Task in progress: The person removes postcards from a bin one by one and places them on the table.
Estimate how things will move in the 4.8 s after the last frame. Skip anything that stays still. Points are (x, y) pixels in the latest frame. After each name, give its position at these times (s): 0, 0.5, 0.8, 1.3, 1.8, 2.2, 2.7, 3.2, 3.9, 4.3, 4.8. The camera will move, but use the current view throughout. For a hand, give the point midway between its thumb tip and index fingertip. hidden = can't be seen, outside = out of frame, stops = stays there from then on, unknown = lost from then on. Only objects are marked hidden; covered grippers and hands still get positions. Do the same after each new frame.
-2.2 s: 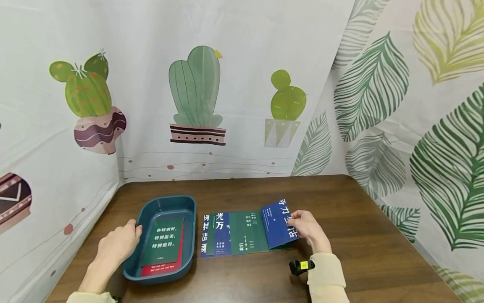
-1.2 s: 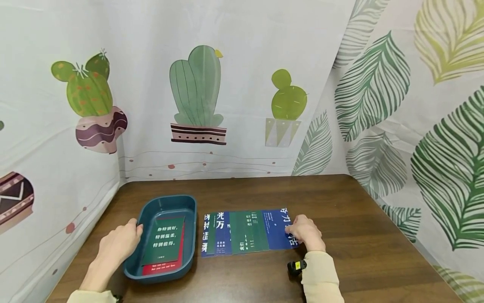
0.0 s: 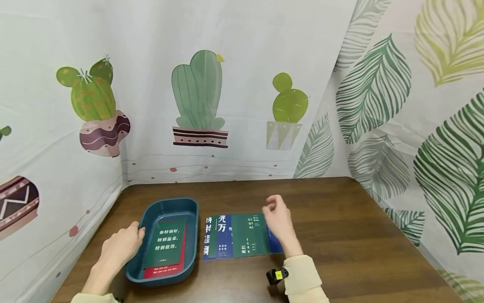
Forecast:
green postcard with three lines of white text: (166, 243) (166, 243) (166, 243) (166, 243) (166, 243) (163, 242) (161, 240) (159, 239) (160, 238) (159, 235) (160, 221)
right hand: (260, 204) (208, 208) (181, 211) (167, 212) (171, 213) (176, 216) (170, 224) (165, 230) (169, 229) (168, 228) (171, 216)

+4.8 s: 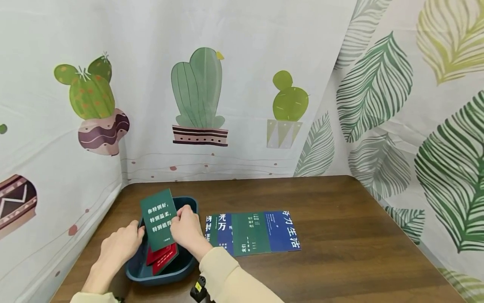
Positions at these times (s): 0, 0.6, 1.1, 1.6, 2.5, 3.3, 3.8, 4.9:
green postcard with three lines of white text: (160, 220) (177, 201) (204, 197) (244, 196) (288, 213) (290, 225) (290, 229) (290, 231)
right hand: (171, 215) (191, 195) (210, 193) (247, 192) (290, 207) (291, 217) (292, 221) (293, 229)

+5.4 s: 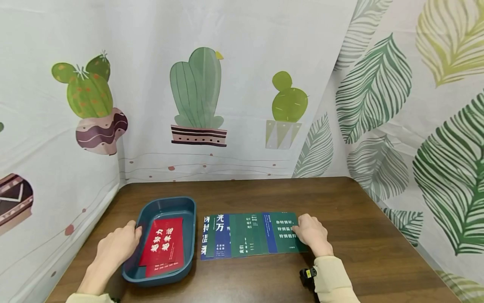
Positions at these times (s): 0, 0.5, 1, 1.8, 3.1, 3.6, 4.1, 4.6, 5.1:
red postcard with large white calligraphy: (162, 242) (162, 242) (162, 242) (162, 242) (159, 240) (155, 238) (156, 238) (162, 229) (169, 215)
right hand: (291, 228) (279, 214) (247, 205) (196, 209) (169, 223) (158, 231) (155, 235) (166, 226) (178, 215)

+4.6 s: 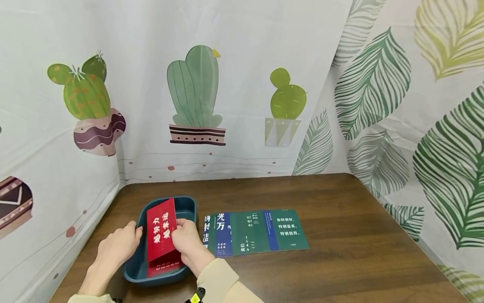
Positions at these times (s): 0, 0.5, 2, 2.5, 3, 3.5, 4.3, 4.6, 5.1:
red postcard with large white calligraphy: (162, 230) (169, 215) (250, 207) (281, 214) (293, 222) (294, 226) (296, 226) stops
right hand: (166, 226) (178, 214) (250, 202) (280, 208) (297, 215) (297, 218) (298, 219) (299, 219) (299, 223)

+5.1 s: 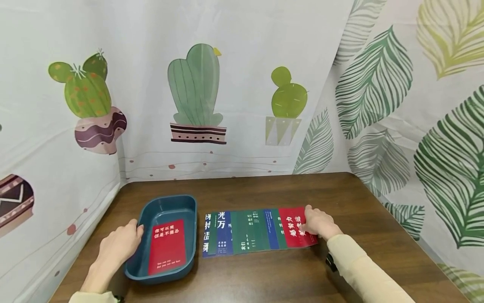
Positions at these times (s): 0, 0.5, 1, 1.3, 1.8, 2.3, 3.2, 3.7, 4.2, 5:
red postcard with white heading and small English text: (167, 246) (167, 246) (167, 246) (167, 246) (167, 246) (162, 246) (154, 241) (157, 238) (170, 241) (188, 230)
right hand: (300, 221) (290, 221) (219, 212) (171, 211) (157, 219) (165, 218) (157, 232) (159, 234) (173, 238) (194, 226)

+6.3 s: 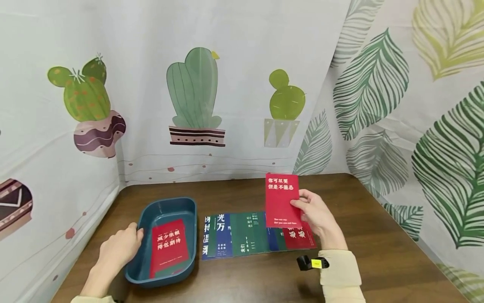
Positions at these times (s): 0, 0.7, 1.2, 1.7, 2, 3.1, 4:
red postcard with white heading and small English text: (283, 200) (304, 216) (304, 225) (302, 228) (302, 229) stops
right hand: (284, 198) (304, 211) (305, 219) (308, 221) (307, 224) (308, 215) (283, 205)

